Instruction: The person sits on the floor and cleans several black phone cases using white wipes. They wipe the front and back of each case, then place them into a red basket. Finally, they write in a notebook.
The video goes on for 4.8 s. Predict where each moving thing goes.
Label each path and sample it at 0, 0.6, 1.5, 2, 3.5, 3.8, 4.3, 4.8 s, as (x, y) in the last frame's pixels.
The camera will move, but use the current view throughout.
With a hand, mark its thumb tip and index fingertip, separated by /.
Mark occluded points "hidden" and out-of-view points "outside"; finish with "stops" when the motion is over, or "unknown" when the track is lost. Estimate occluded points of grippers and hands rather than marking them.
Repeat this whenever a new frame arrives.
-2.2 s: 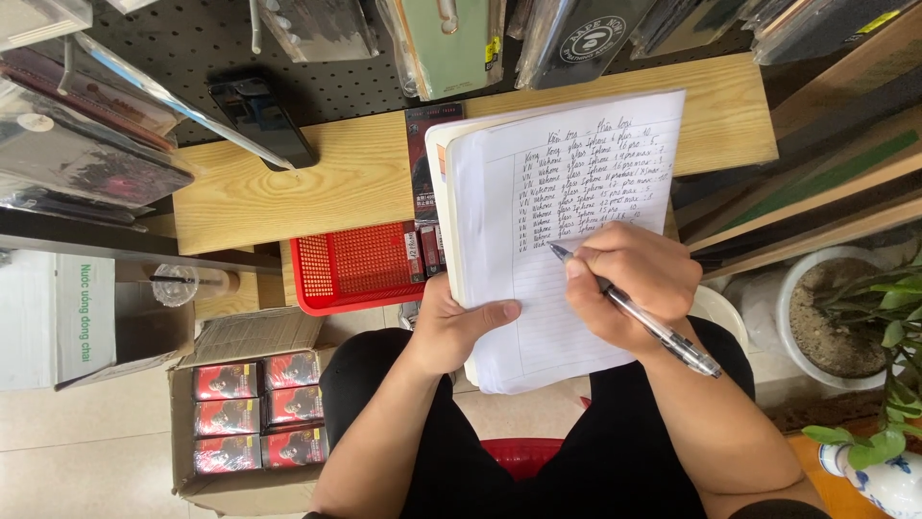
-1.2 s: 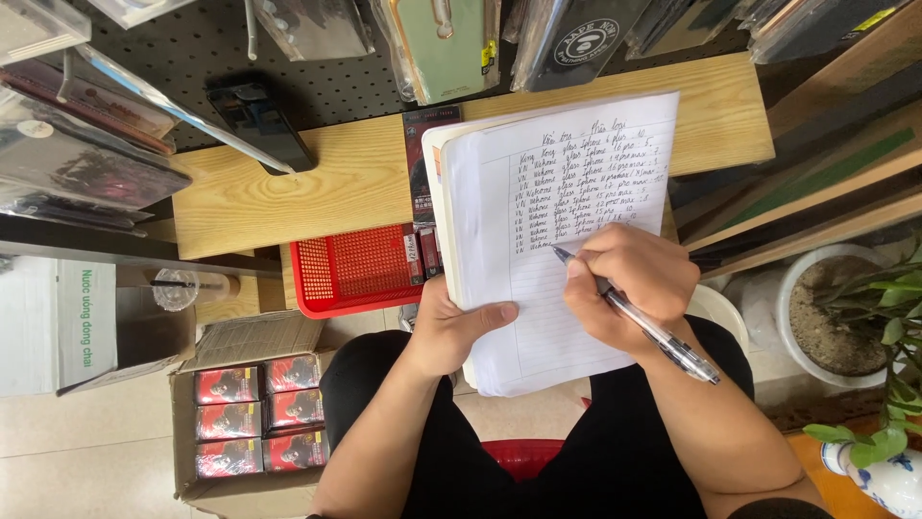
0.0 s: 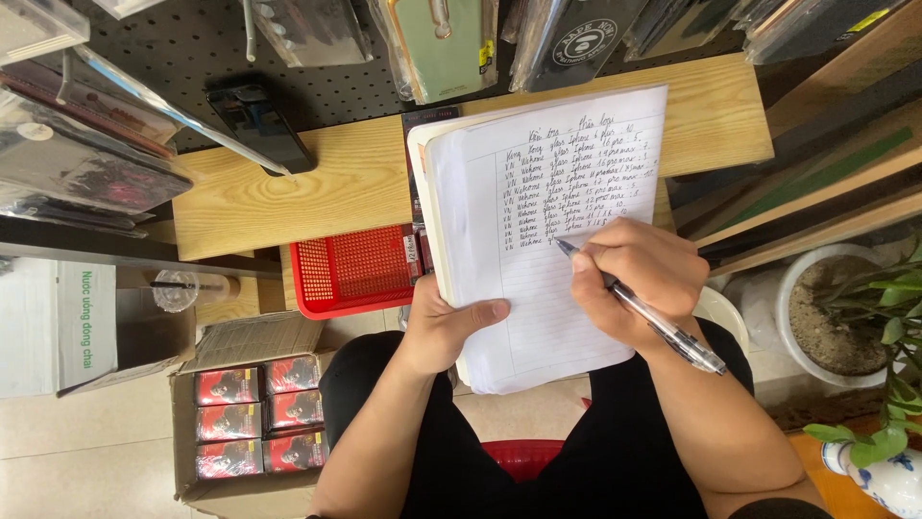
white lined notebook: (539, 239) (538, 239) (531, 238) (531, 239) (529, 237) (528, 237) (524, 233) (520, 231)
clear and black pen: (640, 307) (641, 308) (652, 303) (650, 306) (658, 307) (658, 308) (682, 306) (671, 296)
right hand: (578, 242)/(594, 280) (580, 241)/(596, 281) (586, 235)/(600, 274) (584, 239)/(600, 277) (599, 236)/(611, 277) (599, 237)/(614, 280) (621, 231)/(637, 277) (606, 230)/(622, 269)

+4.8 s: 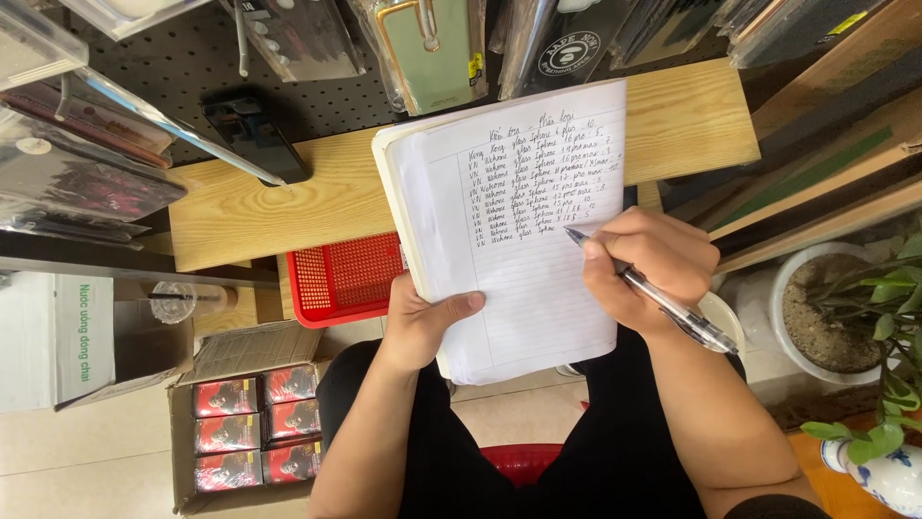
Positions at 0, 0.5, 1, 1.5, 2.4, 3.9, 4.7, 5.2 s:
clear and black pen: (651, 291) (646, 290) (651, 293) (656, 294) (659, 296) (668, 298) (668, 302) (675, 304)
right hand: (586, 229)/(604, 267) (582, 230)/(594, 262) (586, 227)/(602, 268) (592, 228)/(610, 266) (598, 223)/(615, 267) (613, 222)/(626, 270) (616, 219)/(627, 265) (624, 226)/(635, 266)

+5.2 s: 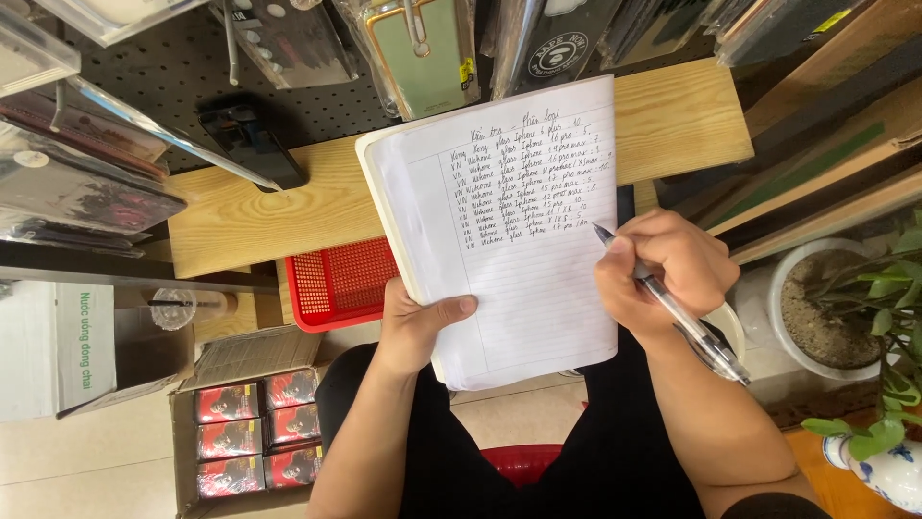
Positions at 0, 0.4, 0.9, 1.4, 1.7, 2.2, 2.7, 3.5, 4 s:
white lined notebook: (497, 234) (495, 234) (497, 232) (491, 230) (489, 230) (488, 230) (488, 228) (515, 232) (588, 228)
clear and black pen: (670, 303) (672, 303) (687, 307) (683, 294) (677, 293) (678, 291) (683, 296) (720, 272) (693, 250)
left hand: (480, 294)/(475, 270) (480, 293)/(475, 267) (480, 293)/(472, 267) (475, 290)/(469, 263) (475, 289)/(469, 263) (475, 290)/(469, 263) (476, 288)/(468, 264) (498, 282)/(497, 252) (556, 263)/(550, 228)
right hand: (617, 226)/(629, 266) (620, 225)/(632, 267) (636, 227)/(644, 268) (623, 220)/(636, 259) (627, 216)/(636, 258) (631, 216)/(639, 260) (634, 218)/(641, 259) (707, 238)/(704, 204) (641, 253)/(640, 233)

